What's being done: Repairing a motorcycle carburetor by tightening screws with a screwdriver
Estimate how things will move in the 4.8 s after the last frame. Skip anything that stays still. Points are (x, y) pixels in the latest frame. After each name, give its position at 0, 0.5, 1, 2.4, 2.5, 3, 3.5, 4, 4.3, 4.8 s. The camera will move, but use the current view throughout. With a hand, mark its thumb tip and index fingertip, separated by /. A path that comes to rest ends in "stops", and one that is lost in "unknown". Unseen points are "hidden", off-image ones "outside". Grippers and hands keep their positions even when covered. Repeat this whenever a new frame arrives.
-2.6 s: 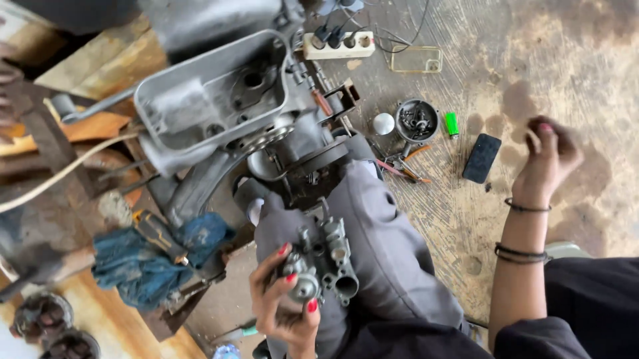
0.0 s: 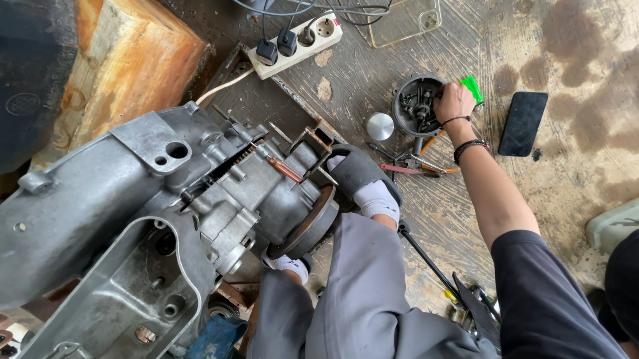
small metal screw: hidden (438, 95) (404, 259) outside outside outside outside outside outside outside
right hand: (438, 101)/(443, 96) (438, 98)/(443, 93) (399, 261)/(420, 251) outside outside outside outside outside outside outside

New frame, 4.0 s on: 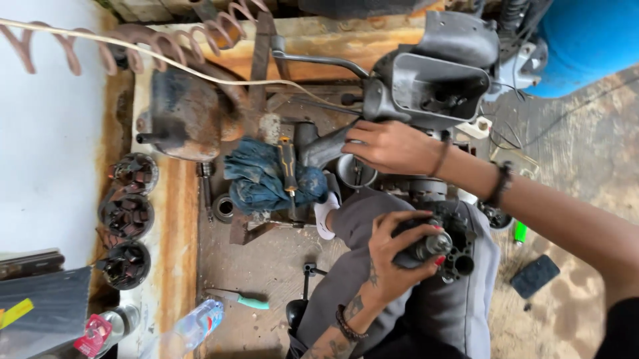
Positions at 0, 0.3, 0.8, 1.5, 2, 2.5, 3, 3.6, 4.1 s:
black and orange screwdriver: (289, 170) (289, 170) (288, 172) (409, 108) (590, 246) (591, 264) (587, 267) (584, 271) (589, 272)
small metal screw: (444, 244) (433, 241) (427, 238) (428, 242) (435, 242) stops
left hand: (442, 250)/(440, 229) (433, 247)/(428, 226) (430, 242)/(422, 224) (429, 248)/(424, 227) (438, 253)/(434, 229) (437, 251)/(432, 227) (435, 249)/(431, 226) stops
right hand: (356, 155)/(345, 151) (311, 156)/(283, 149) (290, 153)/(276, 153) (419, 124)/(420, 86) outside (636, 306)/outside (630, 304)/outside (630, 324)/outside outside/(638, 255)

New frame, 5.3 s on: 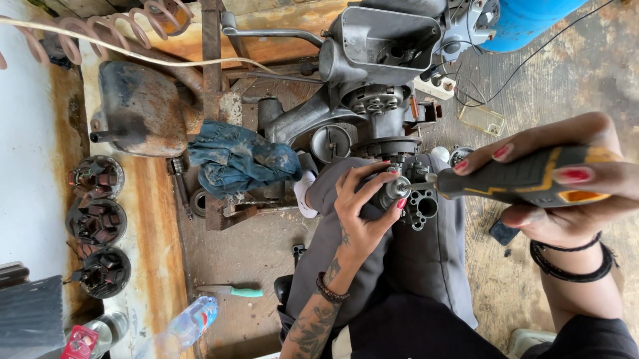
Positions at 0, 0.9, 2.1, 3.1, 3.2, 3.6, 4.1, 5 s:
black and orange screwdriver: (514, 179) (491, 185) (493, 180) (480, 189) (479, 204) (471, 195) (482, 188) (546, 169)
right hand: (524, 216)/(550, 172) (483, 212)/(498, 179) (484, 191)/(507, 156) (460, 210)/(487, 170) (442, 209)/(468, 183) (483, 213)/(450, 189) (477, 215)/(469, 169) (566, 158)/(556, 151)

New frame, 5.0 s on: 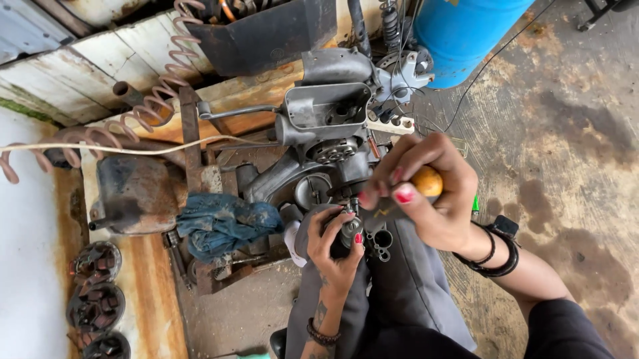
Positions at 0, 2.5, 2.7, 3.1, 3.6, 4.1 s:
black and orange screwdriver: (399, 195) (485, 61) (468, 119) (463, 181) (492, 211) (412, 211)
right hand: (403, 187)/(407, 181) (492, 35)/(496, 13) (458, 95)/(455, 67) (478, 153)/(488, 139) (521, 217)/(541, 182) (449, 200)/(419, 205)

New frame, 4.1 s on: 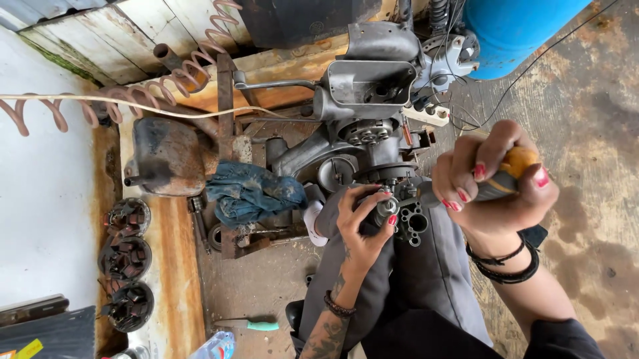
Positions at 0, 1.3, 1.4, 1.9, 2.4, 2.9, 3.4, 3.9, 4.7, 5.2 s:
black and orange screwdriver: (479, 182) (417, 183) (435, 178) (423, 193) (419, 197) (425, 197) (413, 204) (436, 202) (434, 204) (425, 195)
right hand: (530, 171)/(486, 177) (448, 191)/(417, 164) (431, 195)/(443, 158) (433, 209)/(424, 173) (448, 204)/(406, 180) (412, 213)/(410, 183) (412, 222)/(395, 194) (465, 216)/(431, 207) (439, 232)/(434, 195) (418, 219)/(432, 181)

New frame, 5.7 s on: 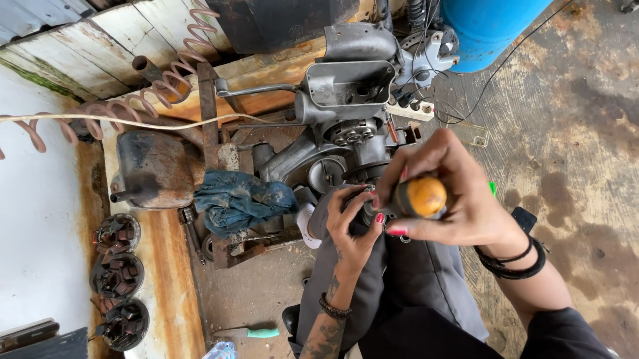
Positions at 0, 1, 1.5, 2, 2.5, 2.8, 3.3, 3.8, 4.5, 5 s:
black and orange screwdriver: (412, 198) (413, 194) (420, 188) (404, 197) (423, 201) (427, 205) (434, 209) (434, 217) (443, 228) (450, 229)
small metal screw: hidden hidden hidden hidden (379, 206) (383, 209) (388, 217) stops
left hand: (380, 211)/(372, 193) (382, 213)/(375, 194) (382, 212)/(377, 195) (381, 209)/(372, 192) (381, 212)/(377, 192) (386, 216)/(383, 196) (394, 222)/(389, 202) (393, 223)/(385, 206) stops
right hand: (395, 226)/(420, 182) (414, 224)/(401, 180) (414, 214)/(418, 168) (396, 218)/(397, 182) (439, 224)/(428, 187) (466, 220)/(452, 207) (454, 228)/(451, 197) (464, 211)/(454, 207) (454, 244)/(465, 220) (455, 247)/(465, 220)

